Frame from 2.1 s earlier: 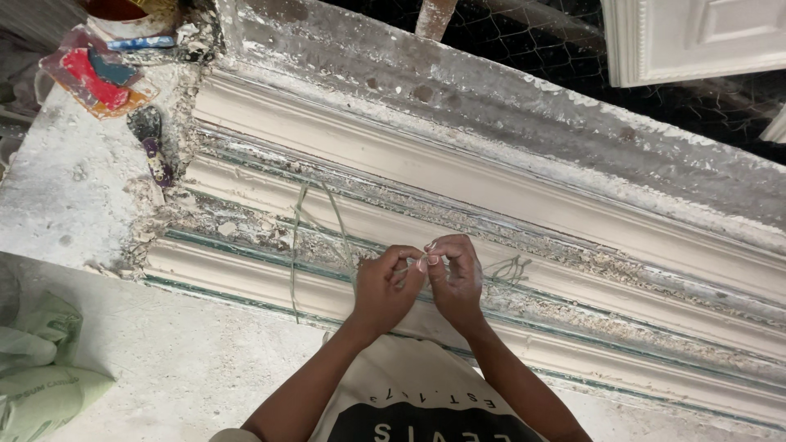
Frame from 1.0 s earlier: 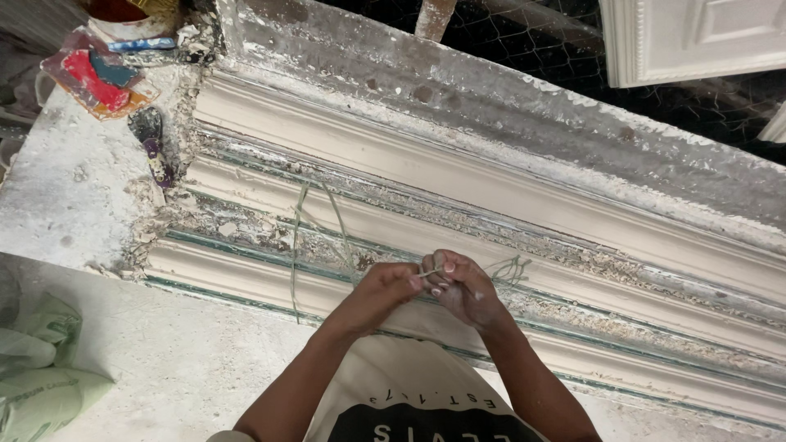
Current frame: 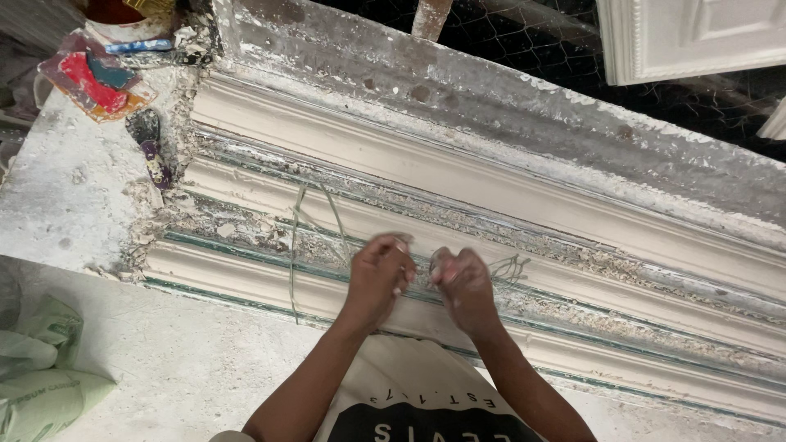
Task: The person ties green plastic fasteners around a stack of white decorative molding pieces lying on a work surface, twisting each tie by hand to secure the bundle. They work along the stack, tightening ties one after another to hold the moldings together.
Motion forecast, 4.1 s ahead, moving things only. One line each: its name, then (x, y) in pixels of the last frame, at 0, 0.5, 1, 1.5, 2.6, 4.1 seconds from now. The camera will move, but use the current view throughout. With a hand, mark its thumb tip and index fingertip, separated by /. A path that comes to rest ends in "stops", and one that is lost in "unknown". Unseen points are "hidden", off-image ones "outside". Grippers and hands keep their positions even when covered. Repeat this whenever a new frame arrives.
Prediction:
green string tie: (421, 259) (434, 279) (402, 261) (431, 266) (463, 257) (453, 257)
green string tie: (340, 230) (340, 230) (340, 230) (340, 230) (351, 247) (464, 288)
left hand: (407, 248)/(415, 240) (429, 304)/(430, 314) (385, 232)/(379, 231) (425, 296)/(423, 297) (378, 258)/(377, 252) (438, 273)/(447, 282)
right hand: (442, 269)/(447, 279) (451, 253)/(452, 256) (420, 275)/(426, 276) (453, 251)/(454, 257) (480, 239)/(481, 232) (480, 254)/(471, 261)

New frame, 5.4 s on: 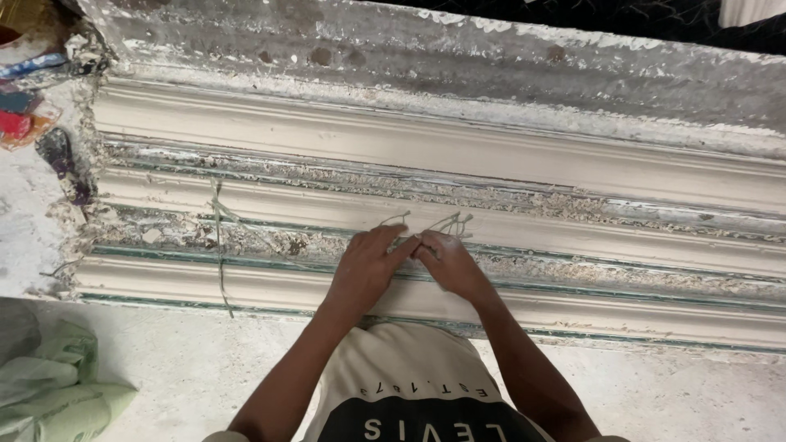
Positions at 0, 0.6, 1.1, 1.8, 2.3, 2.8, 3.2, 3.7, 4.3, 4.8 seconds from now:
green string tie: (416, 242) (432, 226) (432, 225) (441, 262) (434, 258) (421, 257) (427, 253) (423, 240) (414, 235) (414, 241)
left hand: (396, 258)/(412, 236) (403, 238)/(408, 235) (419, 249)/(416, 247) (430, 292)/(440, 286) (426, 276)/(432, 270) (416, 241)/(422, 244) (421, 241)/(420, 240) (423, 246)/(425, 236) (407, 232)/(412, 234) (410, 238)/(413, 238)
right hand: (416, 249)/(414, 248) (433, 247)/(418, 238) (426, 233)/(411, 231) (432, 276)/(424, 274) (433, 269)/(425, 262) (427, 246)/(426, 241) (433, 246)/(443, 242) (432, 238)/(439, 234) (422, 235)/(419, 226) (419, 240)/(417, 236)

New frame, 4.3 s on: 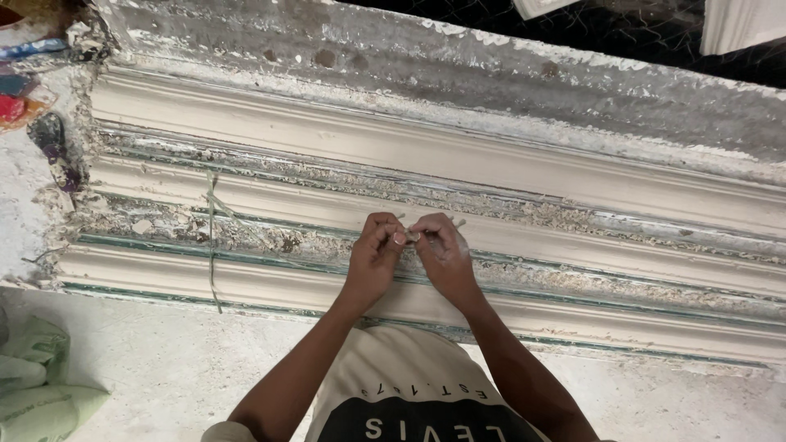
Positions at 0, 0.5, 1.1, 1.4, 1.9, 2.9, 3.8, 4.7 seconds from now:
green string tie: (410, 236) (410, 242) (417, 242) (426, 240) (431, 243) (421, 240) (431, 240) (432, 231)
left hand: (403, 234)/(407, 236) (405, 240)/(407, 241) (413, 246)/(416, 239) (421, 255)/(425, 240) (420, 249)/(427, 249) (402, 238)/(413, 230) (404, 243)/(418, 253) (394, 216)/(415, 212)
right hand: (417, 238)/(414, 229) (414, 242)/(411, 239) (424, 241)/(423, 237) (437, 236)/(436, 235) (428, 242)/(418, 233) (457, 246)/(450, 246) (467, 233)/(476, 240) (453, 237)/(460, 245)

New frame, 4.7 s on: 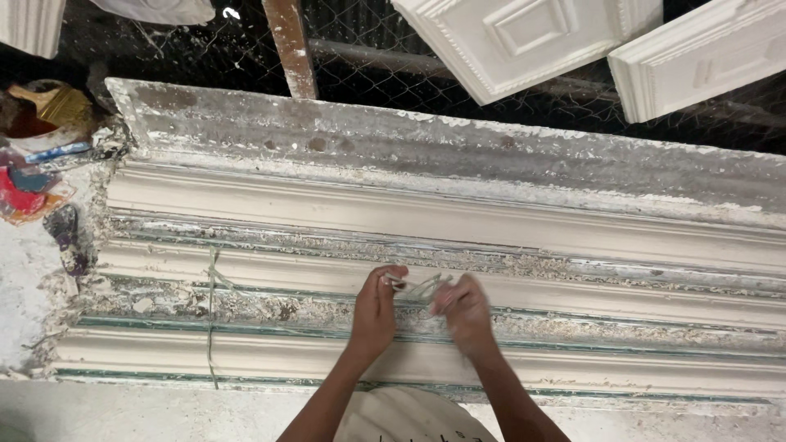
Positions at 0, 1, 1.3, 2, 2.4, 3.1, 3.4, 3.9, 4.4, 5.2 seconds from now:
green string tie: (419, 289) (412, 293) (424, 312) (390, 306) (368, 284) stops
green string tie: (246, 297) (246, 297) (246, 297) (246, 297) (246, 297) (228, 300) (285, 292) (345, 294) (343, 283) (345, 325)
left hand: (384, 279)/(403, 274) (387, 280)/(393, 278) (417, 336)/(423, 341) (379, 301)/(370, 293) (365, 285)/(366, 289) (257, 285)/(244, 280) (300, 286)/(302, 272) (345, 305)/(352, 295) (343, 301)/(351, 301) (331, 339)/(349, 322)
right hand: (440, 295)/(448, 302) (428, 299)/(442, 300) (430, 294)/(435, 297) (412, 305)/(414, 308) (403, 271)/(413, 264) (380, 297)/(376, 292) (337, 327)/(322, 361) (388, 280)/(371, 290) (370, 277)/(353, 272) (361, 329)/(357, 327)

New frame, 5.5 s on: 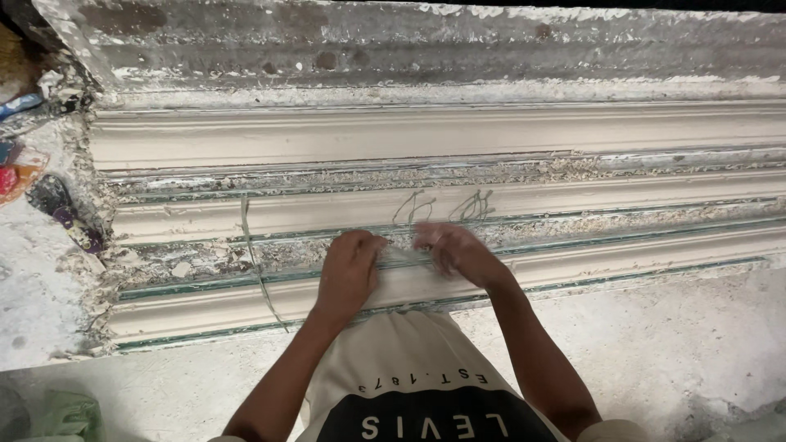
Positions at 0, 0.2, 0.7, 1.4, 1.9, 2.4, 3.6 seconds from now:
green string tie: (400, 248) (401, 226) (410, 214) (420, 258) (408, 241) (404, 240) (393, 229)
left hand: (374, 254)/(381, 242) (382, 234)/(386, 231) (395, 242)/(397, 240) (412, 283)/(417, 273) (393, 241)/(398, 240) (393, 230)/(394, 230) (386, 231)/(390, 233)
right hand: (433, 239)/(419, 233) (415, 233)/(403, 228) (403, 222)/(387, 219) (416, 271)/(414, 269) (403, 239)/(407, 235) (406, 235)/(415, 230) (396, 240)/(393, 222)

